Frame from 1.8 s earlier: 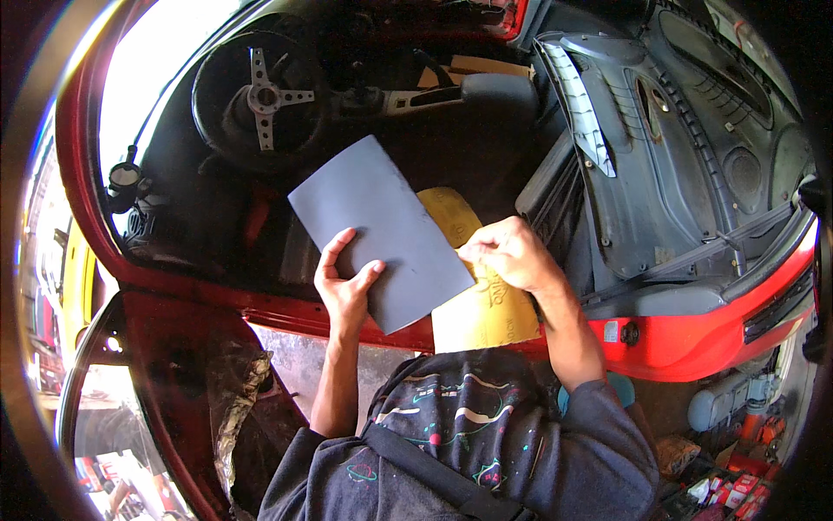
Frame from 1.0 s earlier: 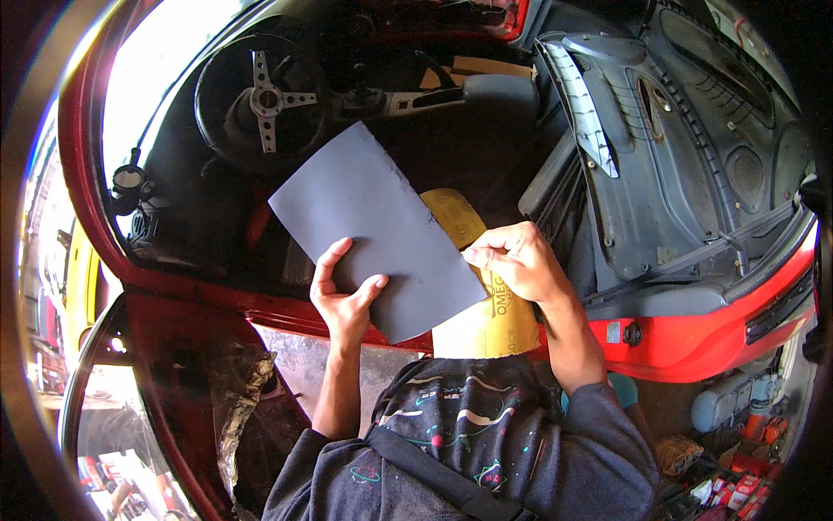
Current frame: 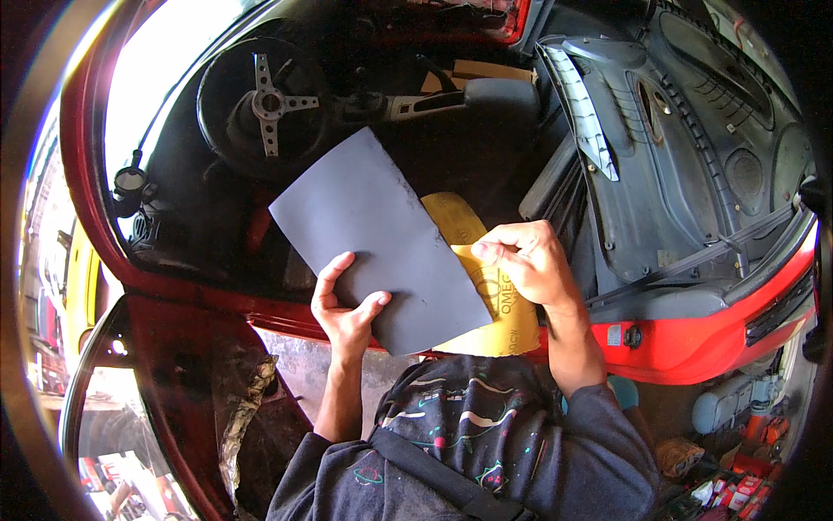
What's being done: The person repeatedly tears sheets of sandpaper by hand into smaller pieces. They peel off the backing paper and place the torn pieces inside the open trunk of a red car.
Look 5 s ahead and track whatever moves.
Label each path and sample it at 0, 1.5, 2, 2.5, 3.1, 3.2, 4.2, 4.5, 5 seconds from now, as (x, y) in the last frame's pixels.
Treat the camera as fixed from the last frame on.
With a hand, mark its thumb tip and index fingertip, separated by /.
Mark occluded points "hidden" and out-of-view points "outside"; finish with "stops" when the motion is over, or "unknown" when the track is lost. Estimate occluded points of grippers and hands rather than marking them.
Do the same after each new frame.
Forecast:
large grey sandpaper sheet with yellow back: (380, 244) (386, 244) (387, 248) (402, 246) (396, 244) (395, 244) (401, 262) (393, 267) (407, 272)
left hand: (391, 295)/(351, 257) (401, 313)/(357, 270) (404, 319)/(361, 278) (414, 312)/(379, 271) (360, 267)/(283, 235) (358, 264)/(282, 237) (370, 267)/(353, 244) (367, 270)/(346, 247) (382, 277)/(361, 251)

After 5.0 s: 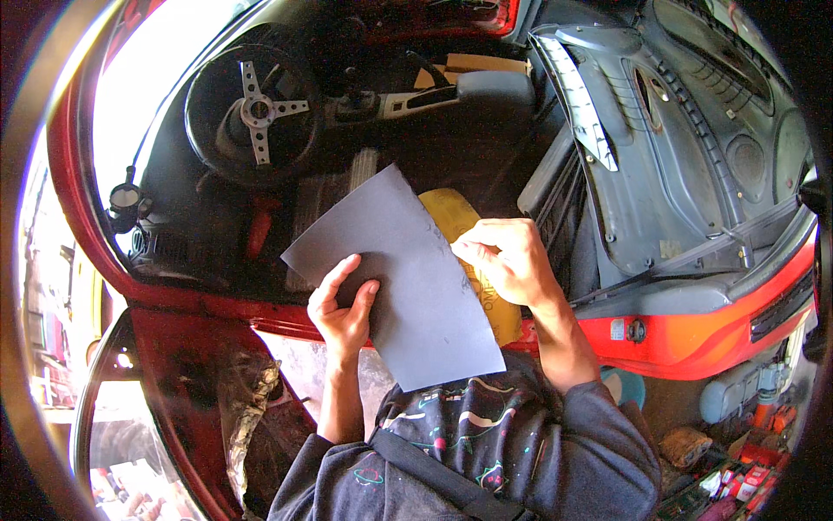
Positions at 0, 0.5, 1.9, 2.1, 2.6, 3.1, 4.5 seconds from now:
large grey sandpaper sheet with yellow back: (400, 277) (399, 284) (412, 304) (402, 307) (397, 300) (391, 280) (397, 287)
grey sandpaper piece with printed yellow back: (495, 300) (492, 297) (493, 293) (497, 245) (521, 302) (541, 337) (487, 252)
left hand: (375, 283)/(352, 258) (379, 288)/(359, 262) (390, 306)/(370, 279) (380, 308)/(359, 281) (370, 295)/(351, 264) (359, 273)/(341, 247) (382, 285)/(362, 265)
right hand: (467, 244)/(463, 245) (456, 241)/(457, 243) (468, 230)/(462, 231) (514, 191)/(509, 197) (514, 242)/(512, 253) (521, 286)/(525, 292) (491, 222)/(496, 233)

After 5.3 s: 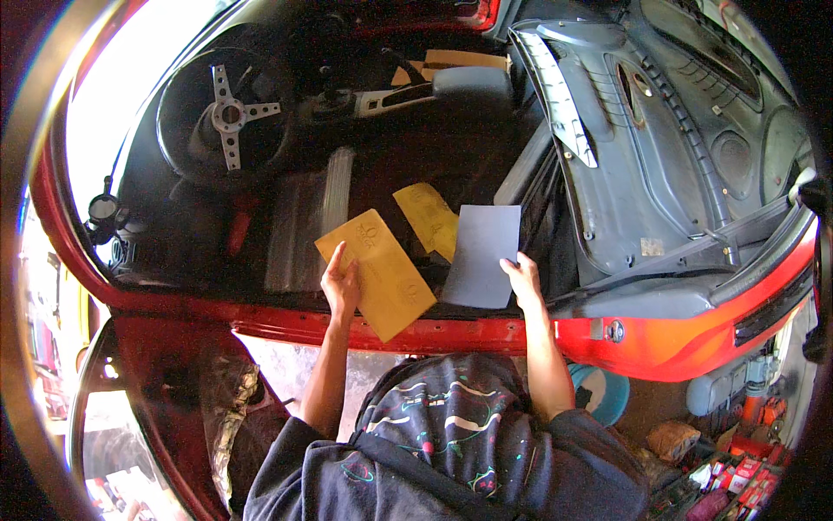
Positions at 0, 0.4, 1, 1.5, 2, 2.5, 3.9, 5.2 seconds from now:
large grey sandpaper sheet with yellow back: (376, 274) (395, 235) stops
grey sandpaper piece with printed yellow back: (483, 257) (463, 276) (405, 270) (405, 294) (412, 305) (413, 307) (424, 261) (444, 274)
left hand: (357, 262)/(343, 241) (426, 312)/(401, 257) (404, 271)/(391, 257) (390, 270)/(370, 267) (387, 277)/(381, 276) (382, 281)/(382, 272) (380, 293)/(380, 294) (376, 384)/(368, 382)
right hand: (499, 260)/(504, 264) (474, 279)/(489, 278) (427, 273)/(431, 253) (421, 272)/(422, 256) (431, 262)/(429, 257) (438, 263)/(435, 257) (473, 230)/(473, 229) (467, 280)/(473, 271)

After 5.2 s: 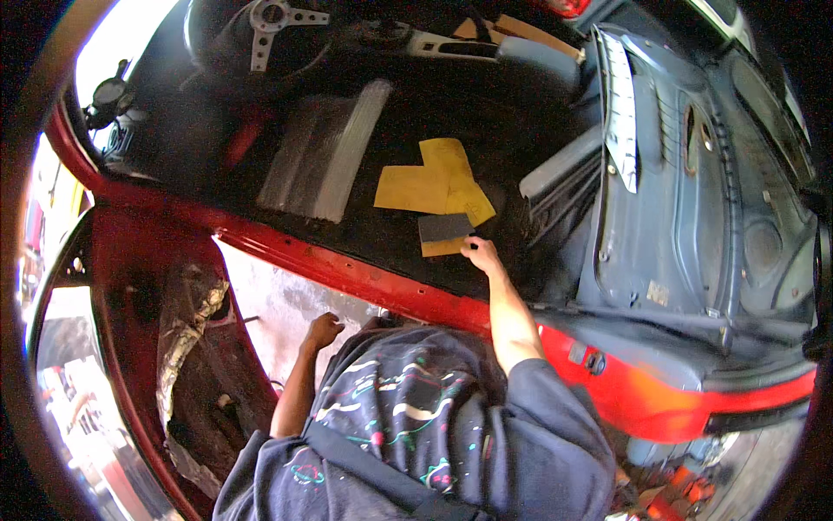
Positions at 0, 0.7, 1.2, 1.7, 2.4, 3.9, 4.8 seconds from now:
grey sandpaper piece with printed yellow back: (445, 234) (426, 211) (454, 202) (463, 234) (439, 229) (364, 319) (384, 227)
left hand: (343, 326)/(335, 321) (366, 310)/(348, 297) (414, 199)/(427, 177) (448, 221)/(456, 201) (408, 178)/(403, 178) (351, 329)/(352, 295) (383, 249)/(393, 238)
right hand: (466, 249)/(475, 241) (447, 239)/(449, 227) (469, 251)/(476, 244) (508, 200)/(514, 199) (493, 188)/(493, 187) (444, 229)/(443, 225) (525, 223)/(512, 203)

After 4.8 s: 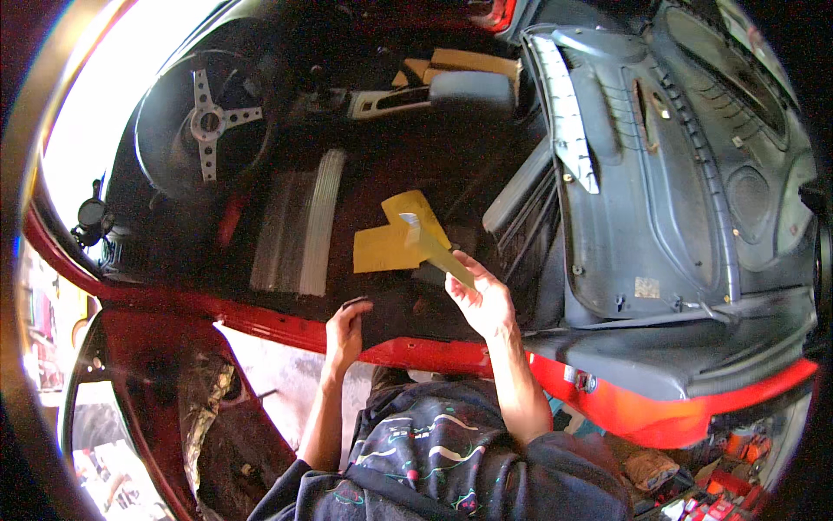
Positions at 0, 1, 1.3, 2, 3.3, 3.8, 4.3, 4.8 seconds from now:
grey sandpaper piece with printed yellow back: (354, 302) (306, 239) (301, 232) (287, 248) (291, 263) (273, 277) (302, 241) (305, 237)
worn grey sandpaper square: (439, 251) (336, 290) (295, 295) (374, 319) (353, 316) (339, 320) (368, 306) (375, 309)
left hand: (357, 322)/(364, 311) (288, 267)/(253, 228) (285, 283)/(303, 270) (284, 258)/(284, 250) (295, 279)/(286, 262) (292, 290)/(239, 271) (316, 259)/(262, 247) (327, 258)/(262, 239)
right hand: (475, 273)/(459, 256) (347, 274)/(368, 279) (315, 280)/(333, 281) (358, 283)/(389, 289) (344, 283)/(373, 285) (332, 288)/(350, 286) (362, 267)/(374, 268) (373, 258)/(383, 260)

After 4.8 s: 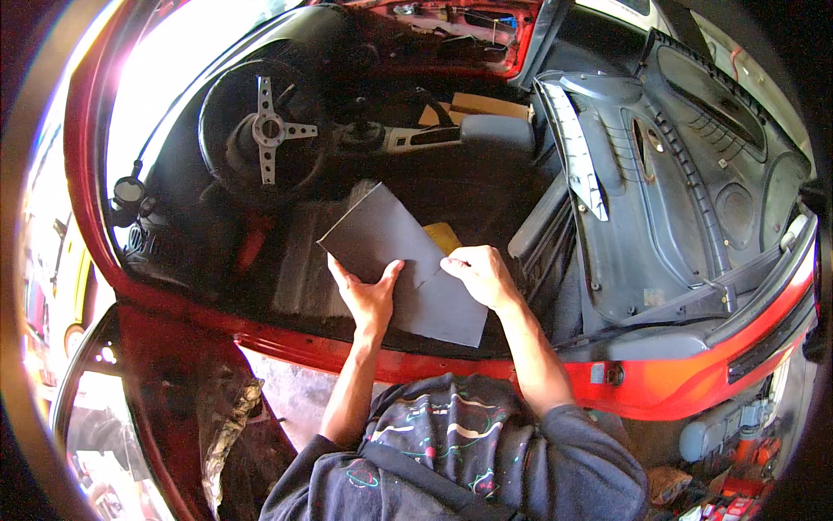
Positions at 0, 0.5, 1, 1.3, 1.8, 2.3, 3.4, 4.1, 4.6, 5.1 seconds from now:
grey sandpaper piece with printed yellow back: (380, 240) (309, 267) (355, 240) (362, 244) (366, 243) (366, 247) (372, 255) (380, 253) (398, 262) (400, 267)
worn grey sandpaper square: (442, 307) (577, 234) (465, 303) (464, 292) (464, 296) (470, 300) (492, 311) (492, 308) (473, 310) (467, 311)
left hand: (400, 261)/(336, 239) (324, 270)/(278, 265) (355, 248)/(341, 246) (362, 252)/(353, 250) (369, 252)/(353, 247) (368, 256)/(353, 250) (374, 264)/(353, 255) (381, 264)/(358, 251) (403, 274)/(369, 251) (387, 268)/(364, 251)
right hand: (445, 260)/(450, 265) (592, 208)/(588, 213) (466, 264)/(473, 266) (467, 250)/(472, 251) (464, 253)/(476, 258) (466, 257)/(478, 261) (476, 270)/(494, 272) (475, 265)/(488, 269) (451, 265)/(454, 266) (448, 264)/(456, 266)

